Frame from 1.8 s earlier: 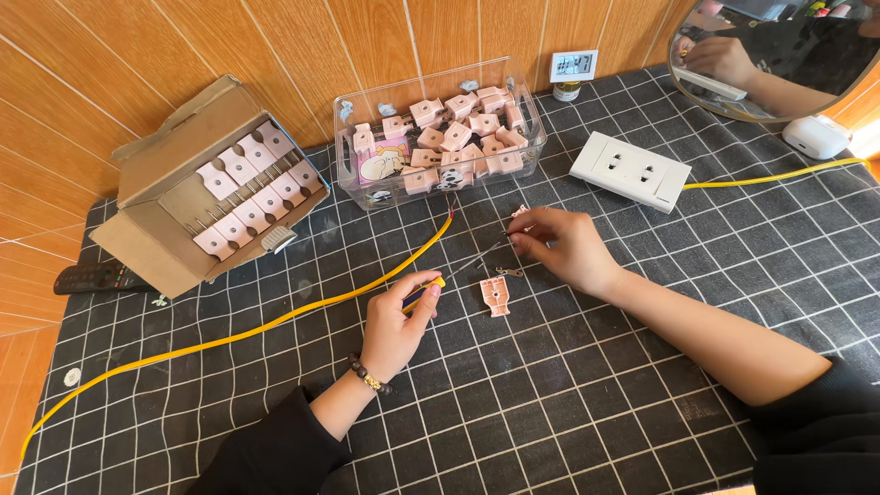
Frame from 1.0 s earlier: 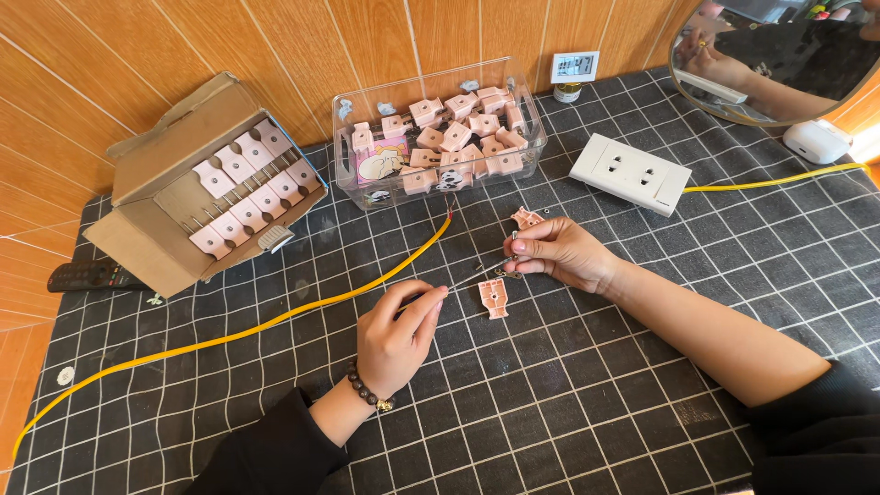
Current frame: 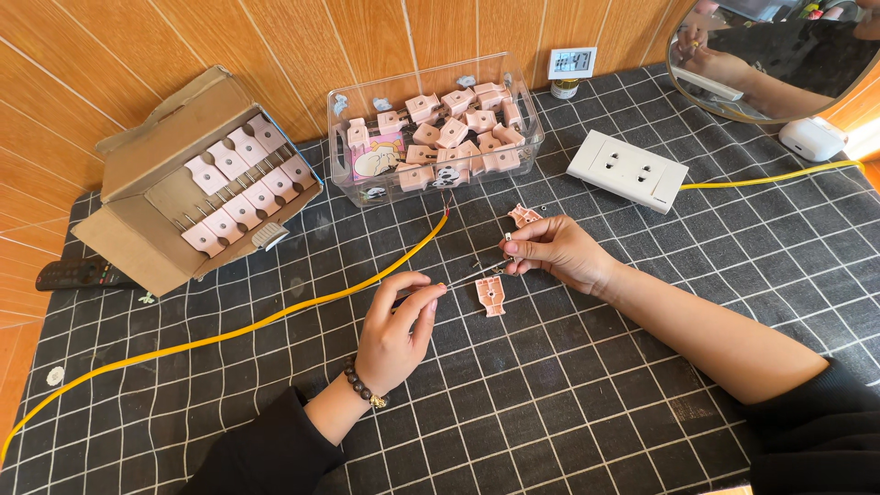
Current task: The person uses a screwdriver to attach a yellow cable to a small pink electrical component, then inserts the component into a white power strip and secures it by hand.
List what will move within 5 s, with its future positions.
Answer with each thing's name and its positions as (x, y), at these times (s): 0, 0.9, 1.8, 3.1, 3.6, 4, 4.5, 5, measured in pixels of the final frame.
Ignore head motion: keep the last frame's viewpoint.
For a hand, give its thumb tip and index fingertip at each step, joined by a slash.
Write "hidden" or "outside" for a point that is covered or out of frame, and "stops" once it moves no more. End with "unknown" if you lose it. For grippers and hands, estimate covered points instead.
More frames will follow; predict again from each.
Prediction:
left hand: (429, 297)/(443, 289) (425, 293)/(440, 283) (425, 294)/(436, 278) (434, 295)/(437, 286) (418, 290)/(431, 287) (417, 286)/(430, 283) (409, 279)/(422, 277) (411, 282)/(425, 280)
right hand: (507, 248)/(501, 244) (503, 255)/(498, 253) (503, 250)/(502, 246) (506, 245)/(500, 242) (502, 256)/(500, 249) (504, 251)/(502, 247) (506, 247)/(494, 242) (505, 272)/(498, 272)

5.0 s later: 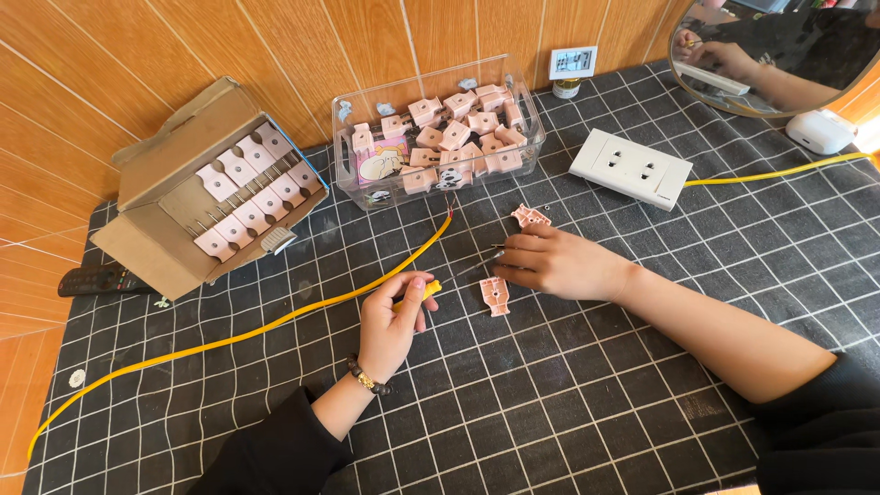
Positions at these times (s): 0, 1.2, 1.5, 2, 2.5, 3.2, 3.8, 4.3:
left hand: (417, 282)/(431, 279) (431, 289)/(436, 280) (428, 289)/(436, 285) (431, 290)/(439, 281) (426, 287)/(437, 275) (433, 291)/(440, 270) (426, 287)/(440, 284) (434, 288)/(438, 269)
right hand: (510, 270)/(503, 270) (506, 245)/(500, 244) (506, 245)/(502, 245) (506, 246)/(503, 246) (504, 251)/(503, 250) (507, 245)/(504, 244) (506, 248)/(503, 247) (509, 242)/(506, 240)

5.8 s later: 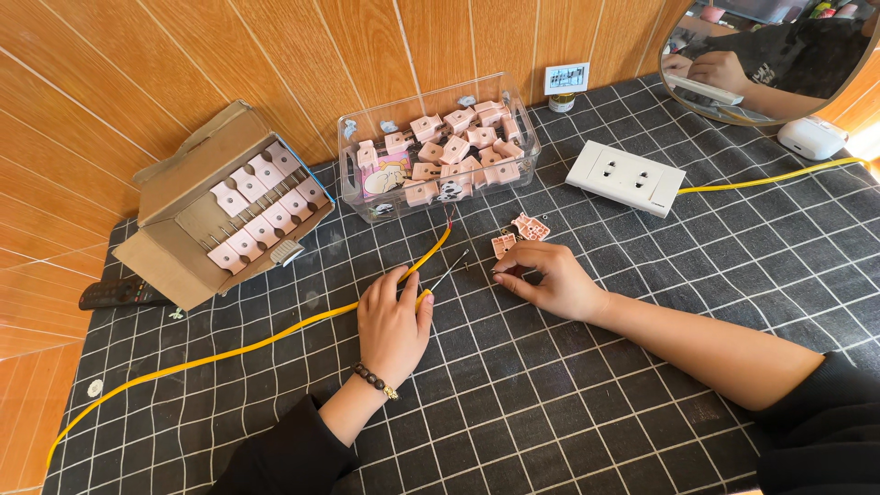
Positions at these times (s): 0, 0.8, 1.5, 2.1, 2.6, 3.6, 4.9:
yellow cable: (270, 341) (271, 348) (281, 370) stops
metal plug prong: (495, 276) (501, 262) (506, 262) (508, 266) (509, 266) (503, 268) (509, 255)
left hand: (429, 295)/(417, 278) (431, 300)/(424, 278) (453, 317)/(467, 302) (455, 321)/(472, 307) (456, 321)/(474, 308) (459, 324)/(475, 311) (429, 296)/(425, 285)
right hand: (497, 276)/(495, 274) (499, 265)/(498, 264) (512, 249)/(504, 244) (508, 259)/(500, 250) (510, 261)/(499, 251) (506, 261)/(497, 254) (507, 245)/(502, 241)

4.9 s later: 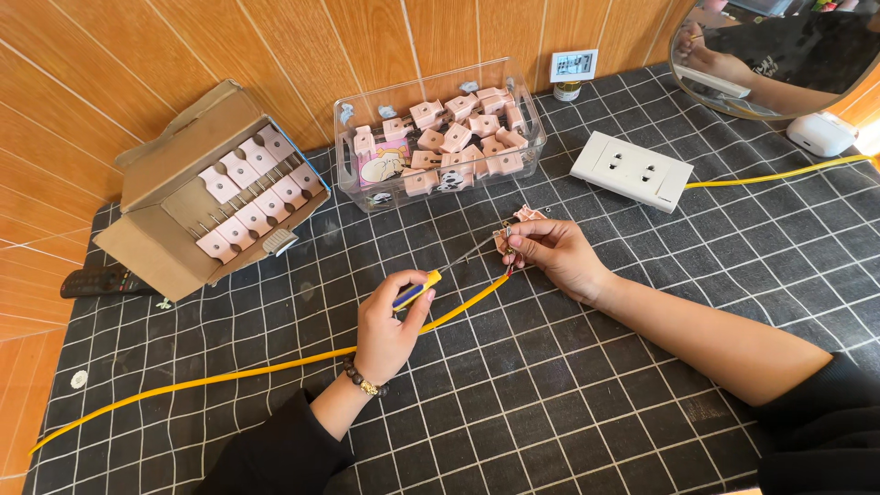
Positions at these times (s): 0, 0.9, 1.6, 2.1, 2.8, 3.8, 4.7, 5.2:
yellow and blue screwdriver: (432, 278) (444, 289) (447, 292) (445, 292) (442, 295) (438, 294) (441, 295) (450, 313)
metal plug prong: (510, 249) (508, 245) (506, 247) (505, 248) (507, 244) (508, 245) (510, 243) (518, 221)
left hand: (428, 291)/(423, 279) (435, 298)/(446, 282) (437, 302)/(452, 291) (436, 302)/(451, 294) (438, 303)/(444, 284) (435, 301)/(436, 285) (444, 301)/(444, 283) (452, 317)/(449, 310)
right hand: (508, 239)/(503, 235) (507, 241)/(501, 236) (504, 244)/(498, 238) (503, 247)/(497, 239) (505, 244)/(499, 239) (507, 238)/(501, 235) (507, 240)/(503, 238) (523, 211)/(513, 211)

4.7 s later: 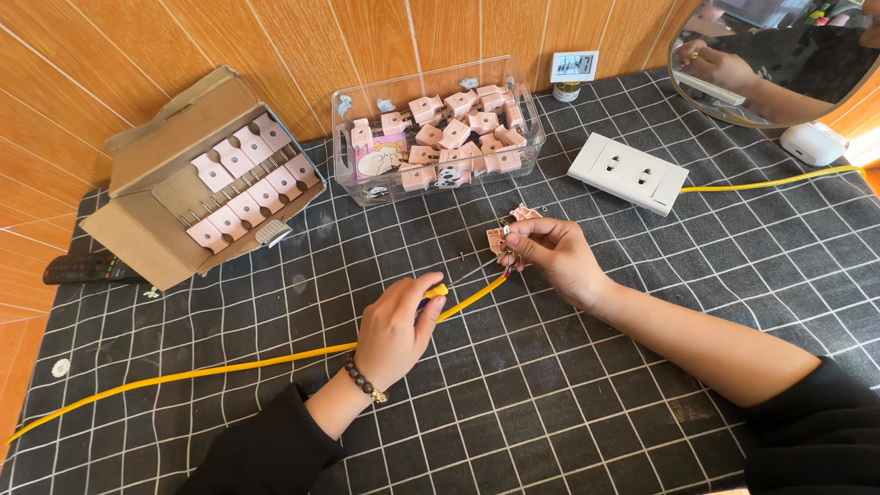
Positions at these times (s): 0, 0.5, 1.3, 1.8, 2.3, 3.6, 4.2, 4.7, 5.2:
yellow and blue screwdriver: (437, 290) (446, 309) stops
metal plug prong: (507, 241) (516, 219) (504, 217) (503, 215) (503, 215) (495, 221) stops
left hand: (440, 297)/(440, 279) (447, 313)/(445, 306) (445, 313)/(442, 303) (446, 312)/(441, 304) (447, 312)/(442, 304) (445, 316)/(443, 303) (444, 316)/(442, 305) (445, 314)/(440, 302) (449, 310)/(441, 283)
right hand: (505, 238)/(500, 235) (522, 208)/(512, 208) (525, 228)/(527, 220) (524, 216)/(510, 208) (520, 225)/(507, 222) (518, 226)/(513, 220) (513, 232)/(507, 225) stops

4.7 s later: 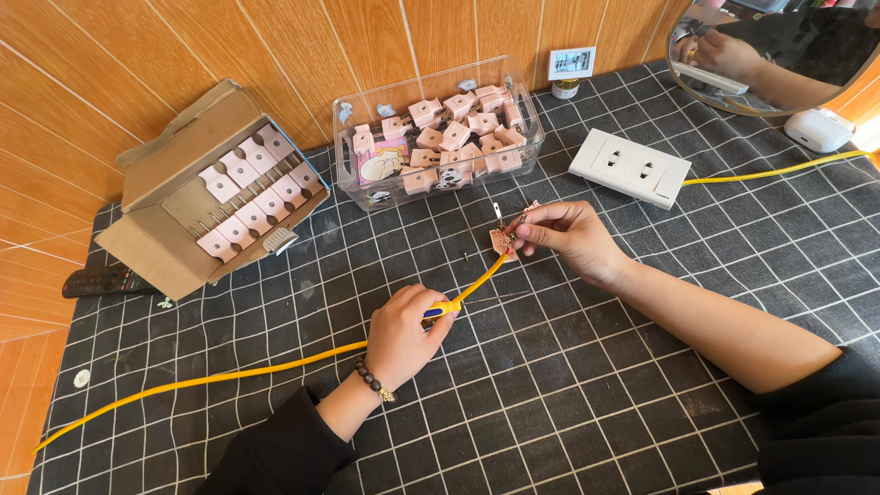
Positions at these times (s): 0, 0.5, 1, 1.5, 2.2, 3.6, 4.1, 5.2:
yellow and blue screwdriver: (450, 307) (449, 307) (443, 292) (440, 293) (444, 290) (447, 291) (440, 287) (400, 262)
metal plug prong: (518, 224) (519, 226) (509, 243) (506, 251) (508, 248) (505, 250) (505, 248) (501, 215)
metal plug prong: (499, 216) (497, 220) (491, 236) (495, 240) (497, 244) (497, 246) (496, 246) (491, 216)
left hand: (451, 315)/(445, 303) (454, 310)/(446, 284) (437, 298)/(439, 289) (442, 296)/(448, 281) (441, 302)/(455, 290) (439, 302)/(454, 295) (441, 294)/(444, 280) (455, 305)/(452, 297)
right hand: (516, 229)/(511, 225) (519, 227)/(511, 228) (510, 244)/(501, 242) (506, 252)/(501, 247) (506, 252)/(502, 247) (506, 253)/(502, 248) (504, 250)/(502, 248) (542, 213)/(548, 190)

